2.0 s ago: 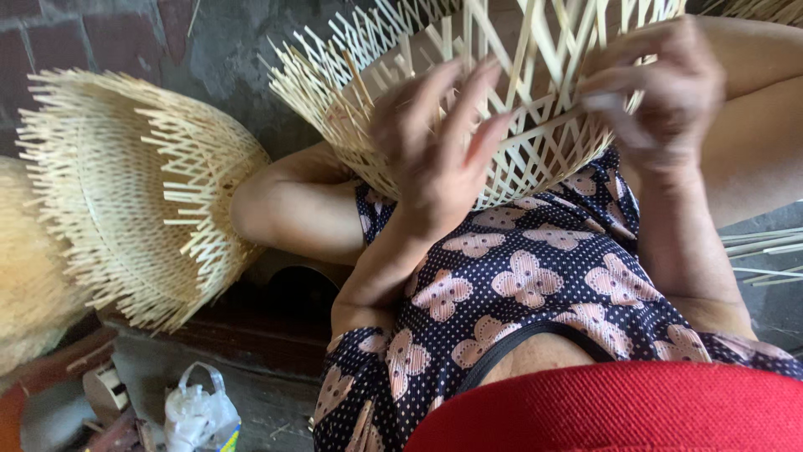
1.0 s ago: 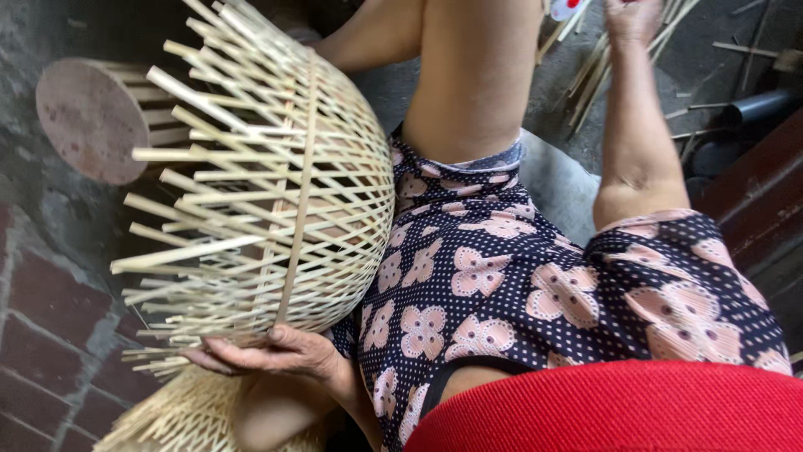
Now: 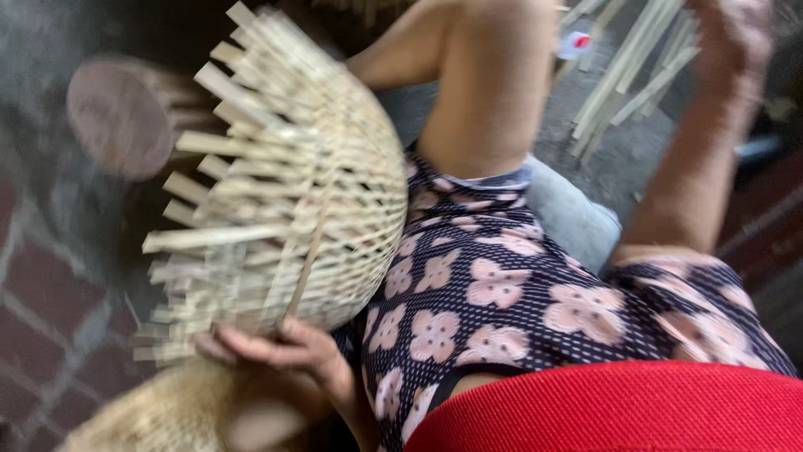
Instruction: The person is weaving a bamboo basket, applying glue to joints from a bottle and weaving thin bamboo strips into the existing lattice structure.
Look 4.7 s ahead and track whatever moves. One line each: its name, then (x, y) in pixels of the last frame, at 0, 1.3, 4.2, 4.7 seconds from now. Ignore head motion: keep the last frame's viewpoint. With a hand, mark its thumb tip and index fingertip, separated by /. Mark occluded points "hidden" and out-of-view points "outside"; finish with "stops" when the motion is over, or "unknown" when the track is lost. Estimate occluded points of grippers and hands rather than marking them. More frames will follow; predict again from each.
open-weave bamboo basket with rim band: (282, 201) (264, 234) (269, 189) (266, 245)
long thin bamboo strip: hidden (358, 96) (268, 146) (288, 194)
left hand: (283, 318)/(219, 325) (317, 266)/(299, 274) (283, 274)/(247, 287) (299, 274)/(265, 287)
right hand: outside/(644, 3) (337, 176)/(337, 169) unknown

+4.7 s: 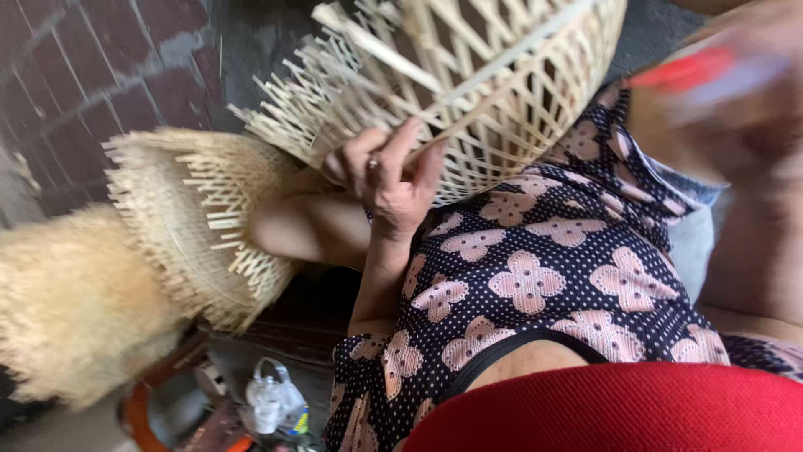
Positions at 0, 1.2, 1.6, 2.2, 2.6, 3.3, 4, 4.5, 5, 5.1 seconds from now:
open-weave bamboo basket with rim band: (445, 88) (397, 92) (392, 96) (394, 94) (396, 94) (429, 73) (458, 67) (426, 90) stops
glue bottle with red nozzle: hidden (456, 88) (448, 84) (436, 84) (433, 83) (727, 108) outside (778, 176) stops
long thin bamboo strip: (514, 53) (461, 96) (461, 95) (458, 96) (458, 96) hidden hidden (551, 47) (571, 33) (572, 33)
left hand: (445, 141)/(413, 127) (473, 133)/(434, 104) (478, 132)/(437, 104) (478, 134)/(432, 101) (482, 131)/(430, 106) (464, 139)/(429, 122) (462, 135)/(427, 119) (471, 137)/(440, 116) (466, 135)/(432, 115) (465, 135)/(432, 115)

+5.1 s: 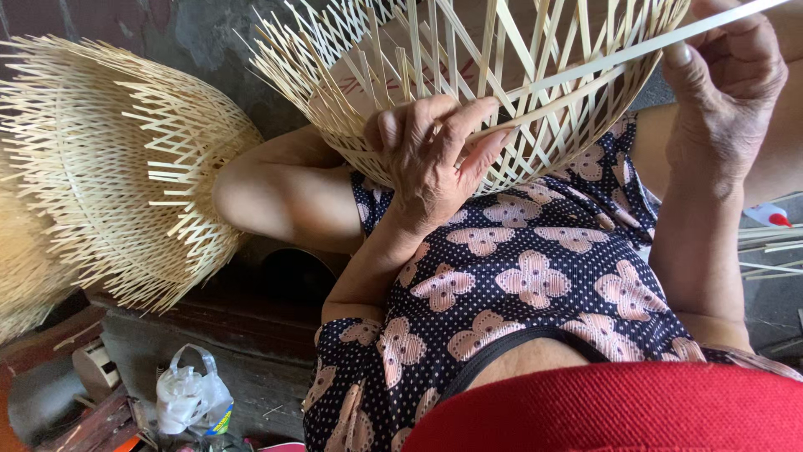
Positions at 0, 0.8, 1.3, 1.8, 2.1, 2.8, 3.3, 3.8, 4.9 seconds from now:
open-weave bamboo basket with rim band: (477, 73) (469, 65) (463, 69) (470, 63) (469, 66) (461, 65) (467, 61) (472, 61) (486, 63)
long thin bamboo strip: (640, 49) (632, 48) (669, 108) (677, 78) (677, 123) (657, 154) (681, 74) (694, 38) (561, 81)
left hand: (511, 130)/(486, 102) (512, 125)/(481, 102) (515, 122)/(480, 109) (516, 125)/(481, 103) (512, 123)/(482, 100) (508, 99)/(508, 88) (524, 105)/(510, 78) (526, 108)/(518, 97) (525, 103)/(516, 93)
right hand: (671, 48)/(690, 27) (553, 77)/(566, 40) (560, 86)/(565, 54) (541, 103)/(543, 48) (592, 74)/(605, 70) (569, 70)/(586, 69) (550, 118)/(558, 119) (562, 113)/(556, 84) (594, 50)/(589, 41)

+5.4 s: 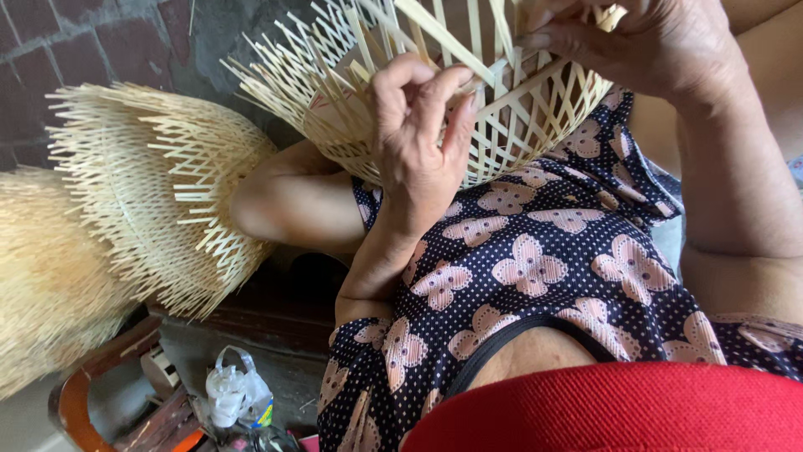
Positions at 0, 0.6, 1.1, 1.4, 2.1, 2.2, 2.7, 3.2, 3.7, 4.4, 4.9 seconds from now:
open-weave bamboo basket with rim band: (439, 69) (434, 68) (437, 69) (440, 71) (443, 69) (441, 71) (441, 80) (433, 83) (428, 81) (458, 82) (463, 67)
long thin bamboo strip: (514, 59) (513, 56) (507, 56) (503, 58) (503, 57) (505, 53) (520, 61) (520, 57) (523, 51) (629, 5) (629, 5)
left hand: (479, 86)/(466, 72) (475, 95)/(468, 82) (477, 69)/(451, 78) (473, 76)/(445, 76) (487, 56)/(459, 52) (491, 64)/(451, 43) (440, 99)/(422, 79) (456, 81)/(438, 95) (496, 70)/(482, 61) (289, 139)/(267, 114) (303, 113)/(312, 85)
right hand: (547, 44)/(545, 34) (547, 51)/(551, 41) (539, 49)/(553, 39) (530, 48)/(540, 42) (528, 43)/(554, 49) (526, 43)/(542, 50) (543, 46)/(564, 30) (545, 49)/(557, 46) (541, 50)/(553, 45) outside outside

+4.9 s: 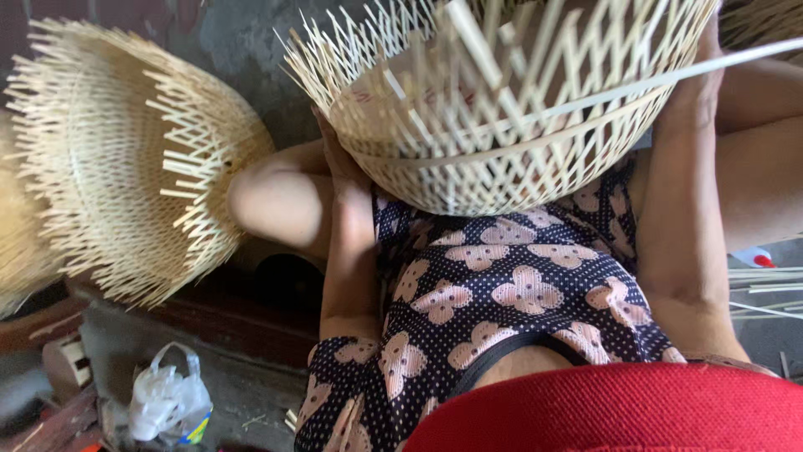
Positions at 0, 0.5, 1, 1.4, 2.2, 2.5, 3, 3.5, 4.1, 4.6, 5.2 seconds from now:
open-weave bamboo basket with rim band: (496, 100) (498, 103) (499, 86) (501, 88) (491, 84) (489, 93) (499, 96) (506, 99) (510, 97) (525, 92) (501, 100)
long thin bamboo strip: (665, 78) (665, 78) (685, 129) (688, 158) (692, 90) (619, 87) (598, 94) (594, 96) (593, 98) (635, 85) (656, 74)
left hand: (329, 107)/(341, 83) (327, 124)/(320, 113) (528, 132)/(529, 111) (527, 131)/(524, 118) (522, 127)/(523, 107) (536, 115)/(512, 116) (498, 101)/(485, 84) (515, 105)/(502, 110) (551, 81)/(538, 54) (554, 90)/(537, 65) (320, 131)/(308, 92)
right hand: outside (765, 32)/(765, 6) (561, 105)/(583, 58) (550, 118)/(572, 94) (580, 132)/(585, 122) (618, 104)/(628, 87) (614, 101)/(625, 87) (616, 101)/(627, 89) (609, 99)/(623, 93) (640, 99)/(661, 92) (731, 17)/outside

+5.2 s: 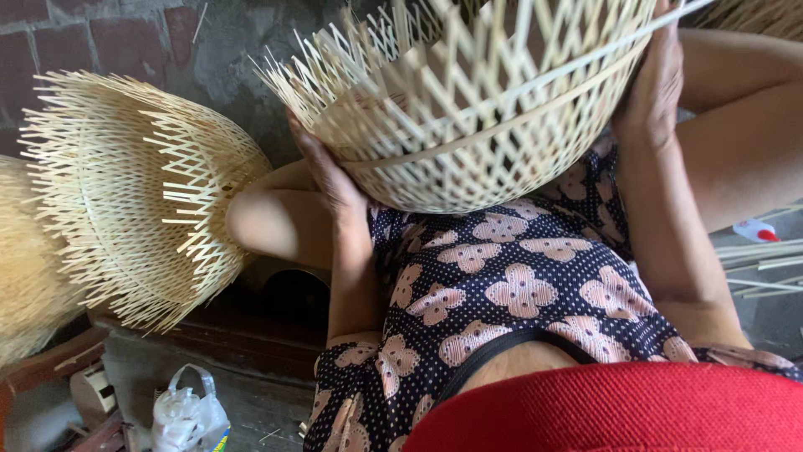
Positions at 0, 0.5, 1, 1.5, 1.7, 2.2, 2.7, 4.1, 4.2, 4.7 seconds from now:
open-weave bamboo basket with rim band: (470, 100) (471, 93) (471, 100) (479, 96) (471, 102) (446, 95) (449, 97) (443, 94) stops
long thin bamboo strip: (609, 48) (609, 48) (609, 48) (609, 48) (609, 48) (626, 55) (621, 118) (637, 199) (638, 195) (637, 96)
left hand: (303, 144)/(292, 109) (302, 128)/(285, 92) (308, 106)/(300, 80) (318, 108)/(318, 92) (294, 130)/(291, 118) (467, 127)/(456, 98) (464, 125)/(461, 112) (479, 141)/(454, 133) (477, 143)/(452, 134) (464, 128)/(459, 114)
right hand: (678, 3)/outside (695, 13)/outside outside outside (719, 5)/outside (640, 31)/(652, 23) (501, 112)/(516, 91) (471, 121)/(486, 84) (456, 129)/(467, 92) (490, 159)/(501, 144)

